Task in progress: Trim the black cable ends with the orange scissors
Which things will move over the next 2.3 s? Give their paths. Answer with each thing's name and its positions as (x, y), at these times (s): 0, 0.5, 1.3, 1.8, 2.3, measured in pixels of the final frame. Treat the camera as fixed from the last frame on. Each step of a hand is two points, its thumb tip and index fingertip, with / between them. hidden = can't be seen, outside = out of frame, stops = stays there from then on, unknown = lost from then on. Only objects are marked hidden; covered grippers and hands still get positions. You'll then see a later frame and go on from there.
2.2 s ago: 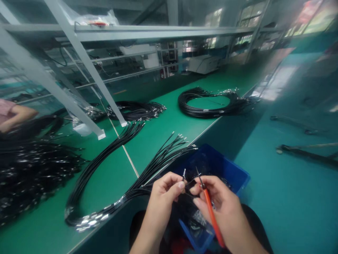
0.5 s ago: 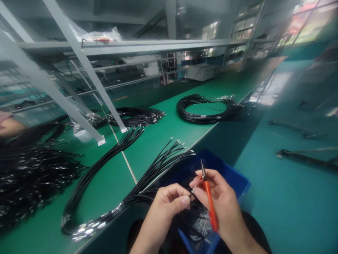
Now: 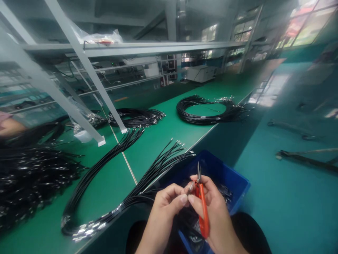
orange-handled scissors: (202, 200) (204, 196) (213, 199) (208, 214) hidden
left hand: (189, 196)/(190, 204) (186, 196)/(189, 205) (188, 198)/(184, 203) (181, 195)/(179, 200) (182, 196)/(180, 201)
right hand: (187, 192)/(194, 179) (191, 191)/(191, 180) (197, 190)/(200, 178) (201, 222)/(190, 215) unknown

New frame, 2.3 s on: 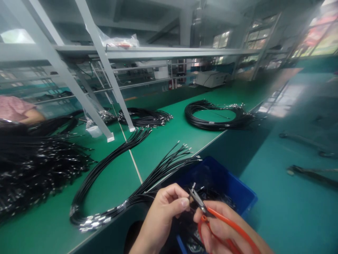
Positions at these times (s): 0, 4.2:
black cable: (190, 197) (208, 223)
left hand: (190, 200)/(187, 204) (211, 231)/(214, 233)

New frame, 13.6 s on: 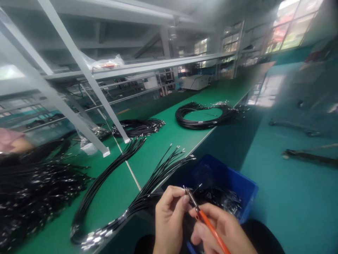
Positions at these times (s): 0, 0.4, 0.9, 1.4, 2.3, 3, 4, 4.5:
orange-handled scissors: hidden (206, 220) (207, 219) (210, 218) (221, 204) (223, 206) (217, 220) (216, 215)
black cable: (187, 193) (190, 192) (191, 192) (192, 192) (201, 198) (200, 198) (188, 193) (190, 194)
left hand: (187, 196)/(189, 200) (190, 196)/(193, 199) (191, 194)/(192, 198) (191, 195)/(194, 199) (198, 200)/(199, 205) (196, 198)/(199, 208) (188, 195)/(186, 201) (192, 196)/(189, 200)

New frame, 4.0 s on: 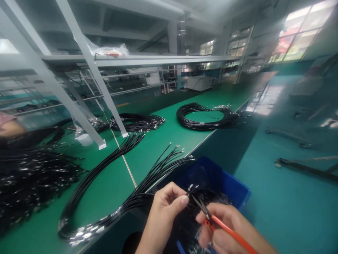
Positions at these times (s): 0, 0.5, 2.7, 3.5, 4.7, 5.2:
orange-handled scissors: (218, 224) (216, 219) (212, 217) (212, 200) (202, 203) (203, 205)
black cable: (188, 194) (190, 196) (188, 197) (190, 198) (188, 203) (185, 202)
left hand: (189, 196)/(186, 202) (192, 198)/(189, 202) (190, 200)/(186, 204) (191, 200)/(188, 207) (188, 200)/(190, 211) (187, 200)/(189, 212)
right hand: (211, 232)/(199, 219) (208, 217)/(197, 216) (208, 216)/(198, 218) (192, 190)/(198, 178) (184, 193)/(192, 180) (187, 198)/(191, 184)

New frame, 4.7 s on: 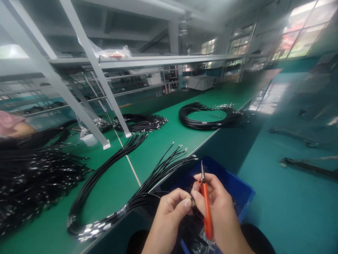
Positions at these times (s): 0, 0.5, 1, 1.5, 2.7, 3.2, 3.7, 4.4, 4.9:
orange-handled scissors: (206, 201) (207, 202) (209, 203) (212, 203) hidden hidden (210, 217) (213, 203) (211, 209)
black cable: (192, 201) (189, 200) (191, 200) (190, 201) (186, 196) (186, 196) (185, 195) (192, 201) (184, 196)
left hand: (192, 197)/(194, 209) (192, 198)/(193, 209) (192, 197)/(195, 212) (191, 199)/(193, 211) (185, 197)/(187, 202) (185, 197)/(188, 202) (185, 196)/(188, 203) (191, 202)/(192, 210) (184, 198)/(183, 203)
right hand: (188, 191)/(196, 179) (191, 195)/(195, 182) (192, 193)/(197, 182) (196, 192)/(198, 182) unknown

